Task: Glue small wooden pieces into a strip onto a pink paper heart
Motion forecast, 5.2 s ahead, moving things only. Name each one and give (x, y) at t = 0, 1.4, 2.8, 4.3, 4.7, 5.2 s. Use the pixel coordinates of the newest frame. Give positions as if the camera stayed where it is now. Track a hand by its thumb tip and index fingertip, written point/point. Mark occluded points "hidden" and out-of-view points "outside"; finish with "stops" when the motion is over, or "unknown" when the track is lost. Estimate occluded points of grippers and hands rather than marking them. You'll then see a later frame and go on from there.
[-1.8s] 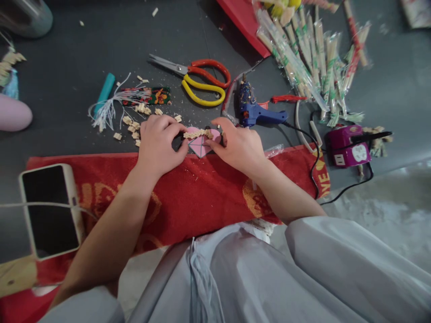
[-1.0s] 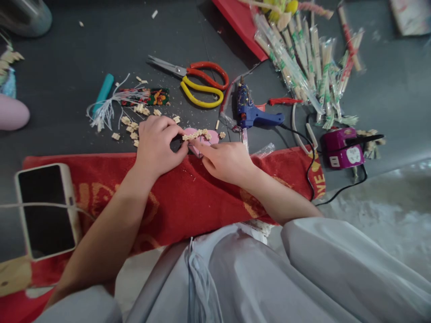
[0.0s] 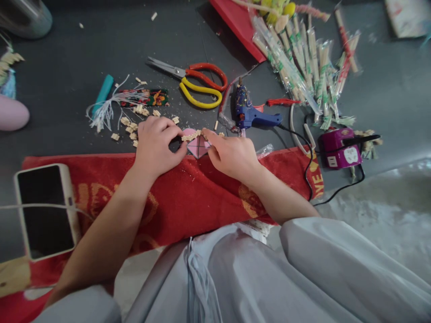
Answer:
right hand: (214, 146)/(202, 130) (214, 136)/(213, 132) (212, 137)/(209, 136) (213, 140)/(206, 138) (211, 140)/(206, 140) (210, 142)/(205, 140)

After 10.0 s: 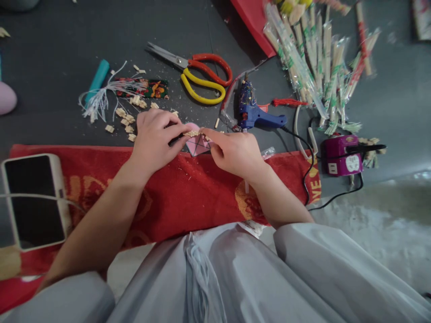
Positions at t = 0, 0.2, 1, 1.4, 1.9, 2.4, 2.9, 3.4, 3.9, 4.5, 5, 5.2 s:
left hand: (188, 135)/(194, 130) (190, 134)/(194, 130) (188, 134)/(194, 130) (187, 133)/(194, 129) (187, 134)/(193, 130) (188, 133)/(194, 130) (187, 133)/(194, 130) (184, 130)/(192, 127) (183, 131)/(193, 130) (189, 139)/(188, 141) (186, 150)/(193, 135) (188, 151)/(194, 136)
right hand: (215, 143)/(201, 131) (220, 143)/(209, 135) (224, 156)/(218, 156) (207, 178)/(200, 179) (207, 141)/(214, 136) (213, 137)/(215, 136) (215, 136)/(212, 135) (214, 139)/(207, 136) (211, 142)/(206, 140) (214, 139)/(205, 136) (208, 142)/(205, 136) (210, 141)/(206, 136)

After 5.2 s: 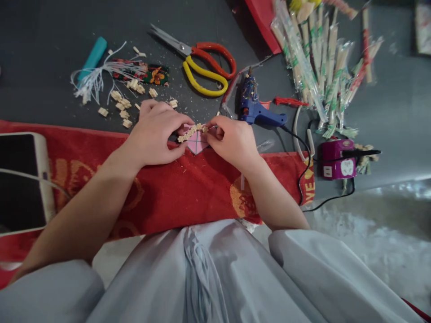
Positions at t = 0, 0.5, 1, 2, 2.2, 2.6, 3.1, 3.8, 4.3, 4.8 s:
left hand: (185, 143)/(192, 128) (184, 115)/(188, 117) (195, 118)/(189, 121) (198, 116)/(189, 126) (194, 113)/(187, 119) (196, 119)/(183, 126) (187, 119)/(189, 129) (185, 120)/(192, 129) (176, 128)/(176, 131) (179, 139)/(177, 135)
right hand: (208, 135)/(204, 129) (209, 131)/(204, 129) (209, 134)/(202, 131) (209, 138)/(207, 139) (204, 143)/(204, 143) (205, 145)/(203, 144) (211, 135)/(206, 131) (210, 138)/(203, 130) (209, 154)/(189, 143) (208, 154)/(187, 142)

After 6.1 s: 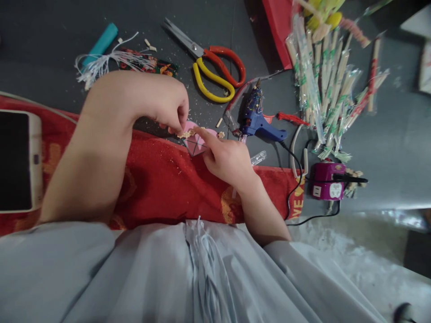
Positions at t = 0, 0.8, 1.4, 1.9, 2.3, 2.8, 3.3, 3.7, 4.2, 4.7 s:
left hand: (188, 135)/(178, 134) (179, 130)/(181, 130) (181, 129)/(186, 128) (182, 128)/(185, 128) (184, 129)/(185, 128) (182, 129)/(185, 129) (182, 125)/(184, 129) (191, 121)/(190, 128) (195, 123)/(194, 126) (203, 121)/(192, 125)
right hand: (213, 150)/(195, 129) (208, 136)/(209, 130) (210, 134)/(207, 126) stops

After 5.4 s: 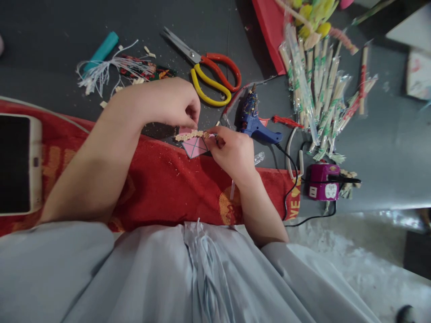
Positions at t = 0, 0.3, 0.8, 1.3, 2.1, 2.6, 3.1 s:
right hand: (211, 140)/(204, 135) (210, 141)/(202, 136) (209, 142)/(202, 136) (208, 144)/(201, 139) (205, 143)/(203, 139) stops

